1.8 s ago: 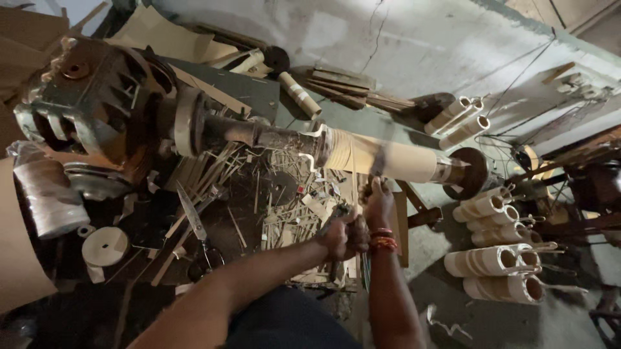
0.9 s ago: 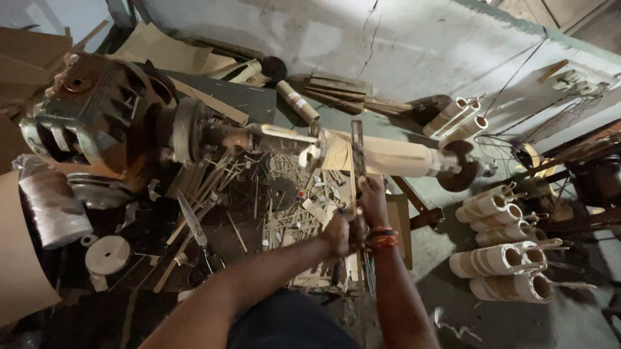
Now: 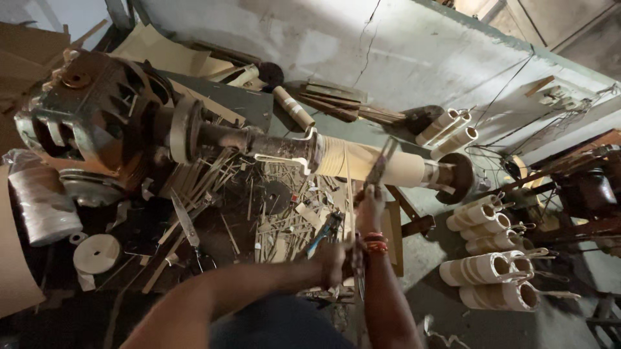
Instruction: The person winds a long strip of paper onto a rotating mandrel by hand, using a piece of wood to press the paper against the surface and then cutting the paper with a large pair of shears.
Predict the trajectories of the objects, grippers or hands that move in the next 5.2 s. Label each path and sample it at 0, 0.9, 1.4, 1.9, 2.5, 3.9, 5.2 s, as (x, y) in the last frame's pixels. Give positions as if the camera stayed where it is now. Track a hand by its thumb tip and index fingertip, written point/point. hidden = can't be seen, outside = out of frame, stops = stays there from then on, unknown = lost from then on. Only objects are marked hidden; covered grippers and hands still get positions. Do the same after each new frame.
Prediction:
flat dark wooden stick: (380, 166) (359, 160) (360, 161) (362, 167) (345, 159) (369, 163) (351, 160)
long narrow paper strip: (350, 199) (349, 203) (348, 206) (346, 213) (343, 199) stops
right hand: (365, 188)/(362, 192) (360, 183)/(357, 189) (360, 188)/(356, 190) (361, 184)/(356, 189) (352, 179)/(349, 182) (361, 180)/(358, 186) (358, 185)/(354, 187)

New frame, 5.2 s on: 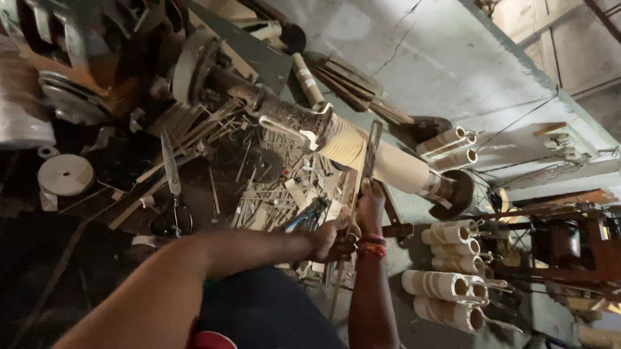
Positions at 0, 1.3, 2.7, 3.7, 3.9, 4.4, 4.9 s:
flat dark wooden stick: (373, 153) (379, 158) (373, 152) (386, 157) (376, 156) (374, 145) (380, 148)
long narrow paper strip: (356, 192) (355, 196) (354, 197) (358, 219) (356, 222) (353, 217) (356, 222)
left hand: (350, 217)/(355, 234) (349, 219)/(355, 236) (355, 233)/(358, 244) (321, 316)/(326, 309) (325, 319)/(330, 314) (325, 321)/(328, 314) (328, 323)/(339, 317)

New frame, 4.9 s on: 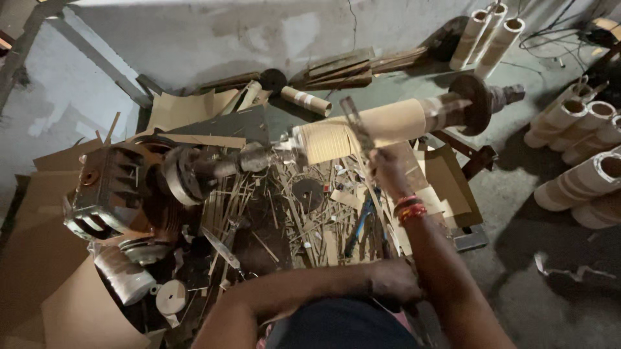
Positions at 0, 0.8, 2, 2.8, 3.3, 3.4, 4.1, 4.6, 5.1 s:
flat dark wooden stick: (358, 128) (384, 125) (381, 127) (367, 130) (360, 133) (370, 129) (366, 127) (371, 130) (379, 131)
left hand: (407, 310)/(417, 299) (399, 312)/(409, 305) (400, 313)/(407, 310) (401, 314)/(410, 306) (405, 321)/(408, 311) (405, 320)/(407, 310) (406, 321)/(411, 312) (404, 325)/(406, 313) (406, 324)/(415, 313)

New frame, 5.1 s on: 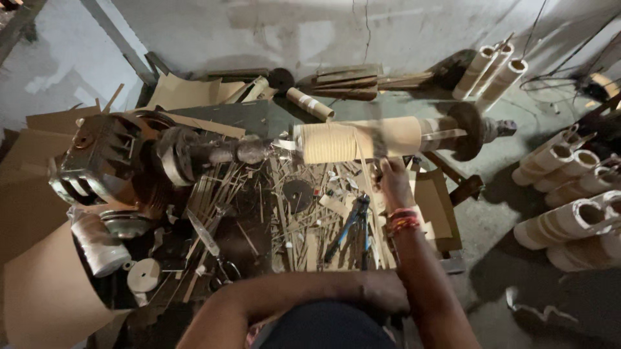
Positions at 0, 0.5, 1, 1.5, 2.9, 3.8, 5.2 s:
flat dark wooden stick: (379, 139) (381, 133) (386, 133) (384, 135) (367, 137) (364, 132) (387, 139)
left hand: (395, 329)/(404, 319) (394, 327)/(398, 317) (396, 328)/(403, 316) (395, 325)/(402, 314) (395, 323)/(398, 309) (391, 318)/(394, 303) (390, 313)/(404, 305)

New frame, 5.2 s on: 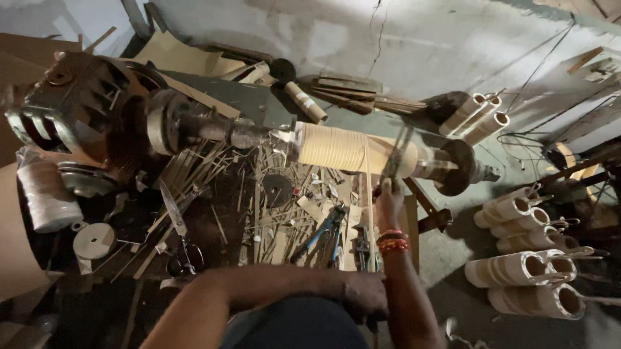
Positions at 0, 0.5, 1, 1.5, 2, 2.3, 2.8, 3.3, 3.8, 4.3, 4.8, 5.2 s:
flat dark wooden stick: (396, 156) (391, 152) (387, 152) (381, 148) (380, 151) (381, 152) (378, 150) (384, 153) (387, 150) (392, 154) (395, 156) (382, 151)
left hand: (366, 324)/(381, 319) (369, 326)/(371, 315) (366, 325)/(371, 316) (368, 325)/(371, 316) (364, 319)/(372, 315) stops

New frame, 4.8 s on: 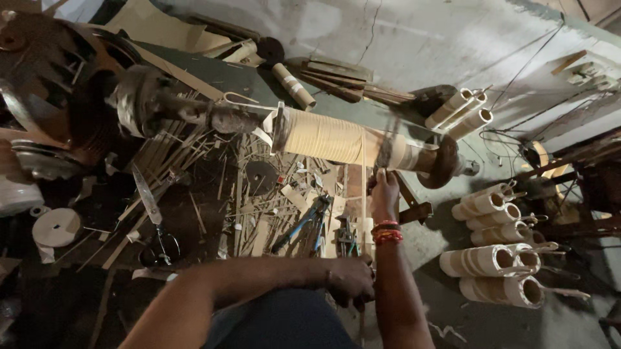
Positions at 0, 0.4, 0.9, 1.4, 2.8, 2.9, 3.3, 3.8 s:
flat dark wooden stick: (386, 148) (374, 142) (376, 141) (381, 140) (377, 138) (380, 145) (387, 133) (384, 140)
left hand: (350, 307)/(355, 301) (349, 309)/(358, 302) (349, 305)/(358, 299) (355, 309)/(358, 302) (346, 309)/(368, 302) (346, 310)/(367, 305) (350, 320)/(362, 311) (351, 319)/(360, 311)

